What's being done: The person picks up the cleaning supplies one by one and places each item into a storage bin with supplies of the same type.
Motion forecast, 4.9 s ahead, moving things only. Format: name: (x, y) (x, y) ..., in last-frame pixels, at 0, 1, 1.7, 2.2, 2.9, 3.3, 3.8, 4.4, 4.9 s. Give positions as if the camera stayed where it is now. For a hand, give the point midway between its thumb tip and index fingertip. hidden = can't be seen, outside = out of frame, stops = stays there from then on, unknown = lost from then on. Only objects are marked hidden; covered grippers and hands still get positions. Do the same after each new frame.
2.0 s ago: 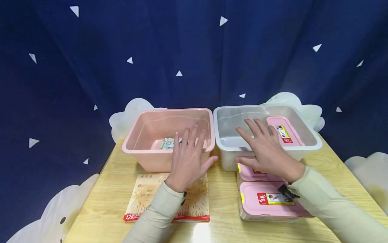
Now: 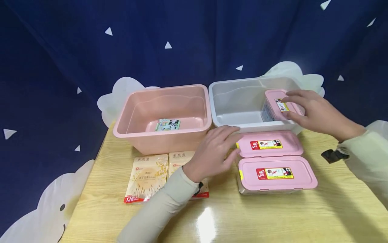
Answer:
left hand: (242, 142) (285, 150) (290, 155) (282, 157) (275, 165) (272, 174) (272, 179) (270, 184) (278, 185)
right hand: (285, 109) (305, 102) (305, 105) stops

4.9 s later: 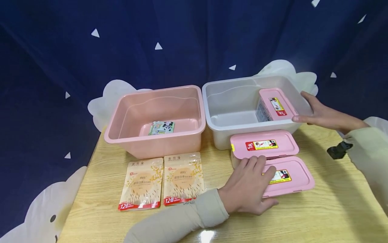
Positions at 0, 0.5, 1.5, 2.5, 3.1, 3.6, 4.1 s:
pink-lidded detergent pod box: (275, 178) (275, 177) (276, 178) (273, 168) (273, 161) (270, 149) hidden
left hand: (274, 186) (273, 184) (273, 185) (270, 171) (269, 162) (265, 147) unknown

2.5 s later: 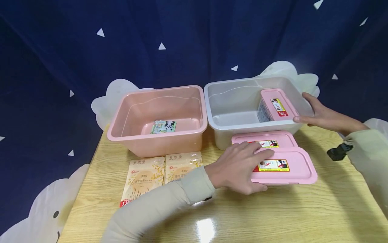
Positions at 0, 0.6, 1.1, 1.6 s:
pink-lidded detergent pod box: (273, 167) (274, 161) (272, 148) hidden
left hand: (270, 171) (270, 161) (266, 146) unknown

